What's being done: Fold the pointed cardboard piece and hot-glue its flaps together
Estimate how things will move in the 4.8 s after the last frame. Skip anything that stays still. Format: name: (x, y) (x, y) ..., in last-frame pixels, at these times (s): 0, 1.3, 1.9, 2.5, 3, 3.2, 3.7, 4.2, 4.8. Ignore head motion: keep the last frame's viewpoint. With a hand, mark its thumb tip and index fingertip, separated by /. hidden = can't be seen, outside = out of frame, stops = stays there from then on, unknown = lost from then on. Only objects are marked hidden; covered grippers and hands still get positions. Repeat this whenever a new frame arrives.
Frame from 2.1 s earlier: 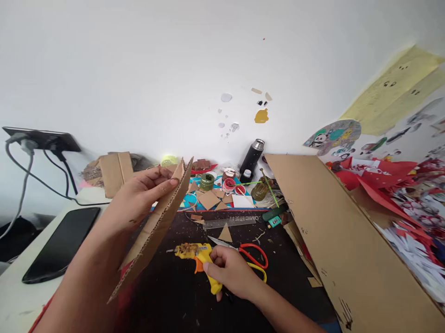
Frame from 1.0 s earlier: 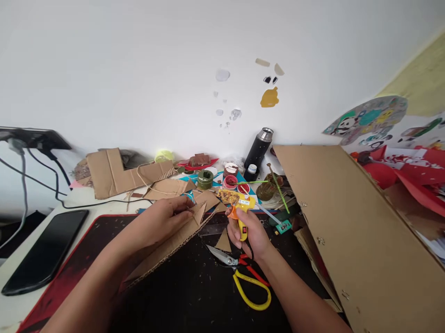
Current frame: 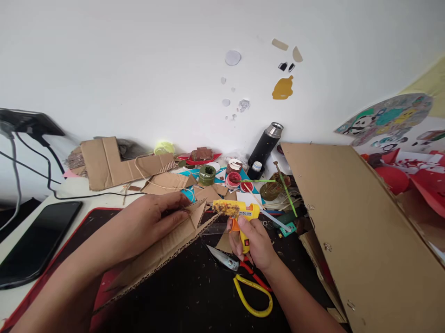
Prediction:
pointed folded cardboard piece: hidden hidden (176, 245) (177, 244) (170, 251) (174, 251) (180, 242) (197, 249) (206, 252)
yellow hot glue gun: (241, 214) (242, 217) (240, 217) (237, 218) (239, 217) (240, 217) (252, 210) (234, 217) (230, 217)
right hand: (238, 215)/(225, 233) (238, 219)/(224, 234) (239, 220)/(225, 234) (236, 220)/(224, 235) (238, 220)/(227, 233) (238, 219)/(225, 232) (247, 211)/(231, 223) (227, 223)/(223, 240) (223, 225)/(230, 243)

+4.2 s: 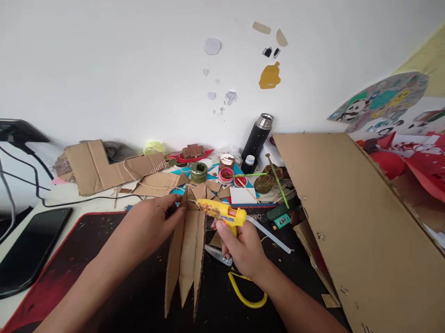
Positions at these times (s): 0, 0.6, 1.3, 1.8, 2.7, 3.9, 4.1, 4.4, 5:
pointed folded cardboard piece: (188, 248) (197, 250) (201, 255) (203, 260) (202, 263) (200, 262) (200, 261) (201, 258) (200, 253)
left hand: (183, 206)/(182, 211) (190, 211)/(187, 216) (195, 211)/(191, 215) (199, 211)/(191, 215) (202, 214)/(194, 220) (199, 212)/(190, 219) (199, 211)/(190, 219) (197, 210)/(191, 215) (194, 210)/(188, 214)
right hand: (216, 220)/(214, 237) (213, 222)/(222, 240) (214, 219)/(222, 233) (215, 219)/(224, 234) (217, 216)/(220, 231) (216, 217)/(218, 227) (215, 218)/(218, 228) (215, 220)/(217, 231) (213, 221)/(215, 231)

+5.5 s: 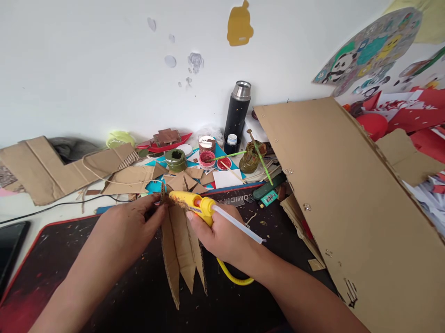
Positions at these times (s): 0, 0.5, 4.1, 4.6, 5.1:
pointed folded cardboard piece: (182, 242) (182, 241) (162, 282) (153, 281) (153, 282)
yellow hot glue gun: (194, 203) (193, 204) (139, 280) stops
right hand: (190, 212)/(195, 220) (188, 213)/(194, 219) (181, 212)/(191, 218) stops

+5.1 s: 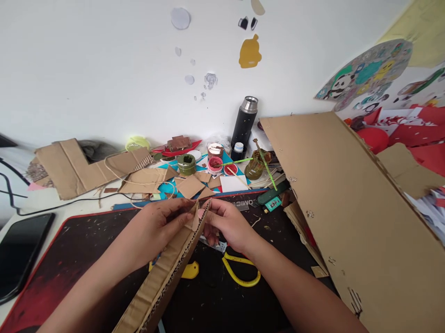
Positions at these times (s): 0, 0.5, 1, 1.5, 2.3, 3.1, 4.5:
pointed folded cardboard piece: (168, 271) (178, 274) (180, 273) stops

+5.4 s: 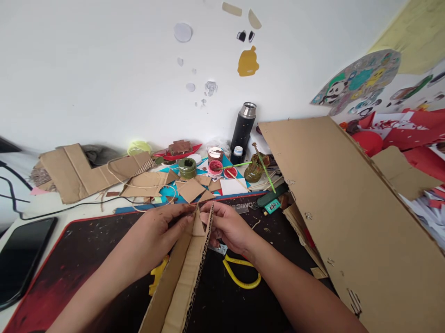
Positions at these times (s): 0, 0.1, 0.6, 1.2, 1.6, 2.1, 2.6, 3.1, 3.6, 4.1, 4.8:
pointed folded cardboard piece: (184, 273) (183, 273) (184, 273) (182, 274) (181, 274) (179, 274) (177, 274) (175, 274) (172, 274) (171, 274) (188, 273)

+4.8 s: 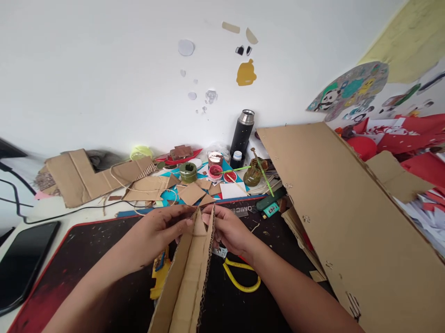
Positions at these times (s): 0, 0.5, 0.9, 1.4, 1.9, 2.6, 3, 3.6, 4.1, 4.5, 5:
pointed folded cardboard piece: (189, 275) (191, 270) (191, 269) (198, 268) (195, 232) (190, 235) (189, 249) (181, 255) (177, 251) (176, 251) (191, 225)
left hand: (196, 218)/(204, 210) (199, 216)/(202, 210) (199, 217)/(200, 210) (196, 216)/(195, 207) (176, 192)/(173, 188) (183, 194)/(184, 189) (196, 214)/(195, 203) (201, 214)/(202, 201) (192, 206)/(194, 200) (192, 204)/(192, 199) (196, 210)/(193, 189)
right hand: (200, 216)/(200, 218) (202, 214)/(202, 218) (201, 213)/(202, 220) (201, 211)/(201, 221) (210, 209)/(198, 214) (193, 222)/(198, 230) (189, 230)/(195, 242) (187, 230)/(193, 244) (185, 232)/(191, 244) (183, 235)/(190, 246) (197, 211)/(206, 225)

